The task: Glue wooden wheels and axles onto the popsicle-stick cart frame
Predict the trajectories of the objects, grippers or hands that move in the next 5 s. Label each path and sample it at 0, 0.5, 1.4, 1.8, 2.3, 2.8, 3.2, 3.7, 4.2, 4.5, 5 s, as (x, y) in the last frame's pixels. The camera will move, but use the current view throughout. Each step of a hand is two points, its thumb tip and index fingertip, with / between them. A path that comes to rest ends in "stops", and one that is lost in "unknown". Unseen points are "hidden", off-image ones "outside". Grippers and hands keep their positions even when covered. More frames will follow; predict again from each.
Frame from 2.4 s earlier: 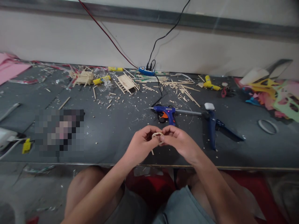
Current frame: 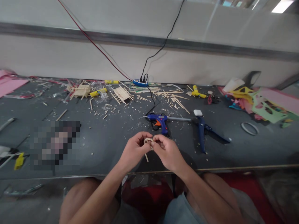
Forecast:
wooden cross-spoked wheel: (149, 142) (149, 142) (150, 141) (151, 141) (152, 139) (153, 141) (152, 141) (152, 138) (146, 132) (136, 126) (138, 123)
blue hot glue gun: (159, 119) (159, 119) (159, 119) (159, 119) (159, 119) (159, 119) (159, 119) (159, 119) (159, 119) (160, 119) (171, 114)
left hand: (152, 143)/(152, 138) (153, 141)/(152, 137) (155, 143)/(151, 132) (155, 142)/(151, 132) (155, 142)/(150, 130) (154, 144)/(153, 132) (154, 144)/(152, 132) (155, 140)/(154, 134) (148, 134)/(146, 127) (137, 128)/(136, 121) (140, 124)/(137, 120)
right hand: (152, 143)/(150, 144) (153, 141)/(151, 143) (155, 142)/(154, 143) (155, 142)/(154, 143) (156, 141)/(155, 140) (156, 141)/(156, 141) (156, 142)/(155, 142) (158, 138)/(157, 137) (164, 128)/(168, 128) (161, 127)/(165, 124) (167, 121)/(165, 120)

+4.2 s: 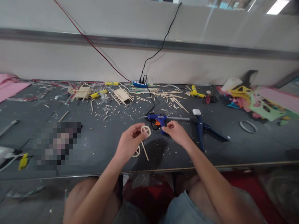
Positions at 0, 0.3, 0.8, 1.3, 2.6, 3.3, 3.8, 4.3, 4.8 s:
wooden cross-spoked wheel: (146, 131) (136, 125) (138, 123) (149, 129) (138, 125) (140, 126) stops
blue hot glue gun: (159, 119) (159, 119) (171, 113) (175, 114) (168, 129) (164, 132) stops
left hand: (147, 133)/(146, 126) (137, 127)/(135, 121) (140, 124)/(137, 119) (151, 131)/(149, 129) (140, 126)/(139, 124) (142, 127)/(141, 125) stops
right hand: (163, 127)/(167, 127) (161, 126)/(164, 124) (166, 120)/(165, 119) (166, 123)/(165, 119) (162, 135)/(161, 139) (158, 139)/(158, 144) (158, 141)/(159, 144) (158, 144)/(159, 145) (159, 144)/(159, 144)

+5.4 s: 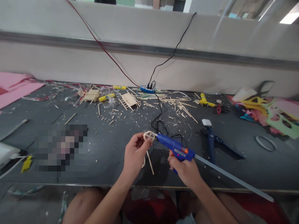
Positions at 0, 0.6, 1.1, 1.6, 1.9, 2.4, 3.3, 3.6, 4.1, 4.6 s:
wooden cross-spoked wheel: (149, 136) (147, 133) (148, 132) (164, 142) (166, 145) (154, 136) (152, 134) (152, 134) (153, 134) (150, 133)
blue hot glue gun: (177, 149) (175, 152) (180, 152) (186, 142) (187, 141) (187, 143) (178, 147) (178, 148) stops
left hand: (152, 138)/(149, 136) (147, 136)/(145, 135) (147, 136)/(146, 135) (163, 146)/(162, 146) (166, 149)/(165, 150) (153, 139)/(152, 138) (151, 138)/(150, 136) (150, 138)/(150, 136) (150, 138)/(150, 136) (148, 137)/(148, 135)
right hand: (169, 157)/(169, 158) (167, 159)/(166, 161) (169, 158)/(169, 163) (172, 147)/(173, 145) (173, 146)/(173, 145) (172, 149)/(175, 151) (167, 153)/(171, 158) (166, 154)/(171, 160) (166, 155)/(170, 160) (165, 156)/(168, 158)

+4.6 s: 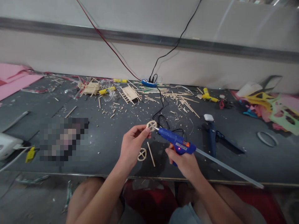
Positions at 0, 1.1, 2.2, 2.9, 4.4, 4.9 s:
wooden cross-spoked wheel: (152, 126) (153, 126) (151, 127) (152, 127) (150, 129) (161, 139)
blue hot glue gun: (178, 142) (178, 141) (177, 142) (178, 141) (169, 126) (169, 127)
left hand: (150, 130)/(149, 127) (153, 132)/(151, 129) (150, 132)/(149, 129) (151, 132)/(150, 130) (147, 131)/(148, 130) (157, 140)/(158, 138)
right hand: (167, 149)/(169, 151) (168, 148)/(172, 155) (167, 148)/(170, 153) (168, 149)/(173, 157) (176, 126)/(175, 126) (168, 139)/(165, 136)

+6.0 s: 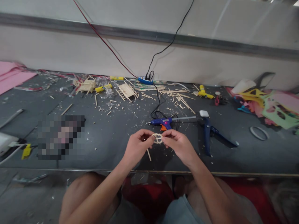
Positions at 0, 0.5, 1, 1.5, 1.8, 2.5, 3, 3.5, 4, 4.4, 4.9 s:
wooden cross-spoked wheel: (157, 139) (158, 139) (158, 139) (160, 136) (160, 136) (158, 136) (153, 150) (154, 152) (165, 142) (159, 171) (157, 150)
left hand: (156, 137)/(155, 136) (156, 137)/(154, 137) (156, 136)/(155, 136) (154, 139)/(156, 136) (152, 141)/(158, 141) (152, 138)/(154, 136) (152, 143)/(158, 136) (149, 139)/(152, 140) (139, 128)/(140, 131) (142, 129)/(145, 135) (138, 131)/(138, 138)
right hand: (162, 138)/(161, 137) (162, 139)/(161, 138) (163, 137)/(162, 137) (167, 133)/(164, 133) (166, 135)/(166, 134) (163, 138)/(162, 136) (160, 149)/(158, 147) (160, 149)/(160, 147) (170, 140)/(169, 139) (162, 165)/(160, 165) (160, 147)/(159, 145)

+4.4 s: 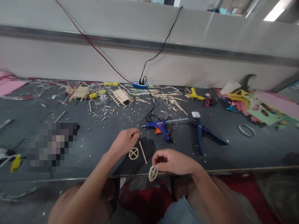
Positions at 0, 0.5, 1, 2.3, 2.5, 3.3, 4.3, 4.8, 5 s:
wooden cross-spoked wheel: (153, 173) (151, 152) (157, 137) (160, 132) (159, 131) (159, 131) (153, 137) (156, 136) (156, 136)
left hand: (137, 133)/(139, 139) (133, 135)/(133, 142) unknown
right hand: (157, 167)/(154, 167) (154, 150)/(153, 148) (160, 137)/(159, 136) (161, 137)/(161, 135) (160, 137)/(160, 135) (160, 137)/(161, 135) (153, 143)/(156, 141) (157, 140)/(157, 138) (157, 140)/(156, 140)

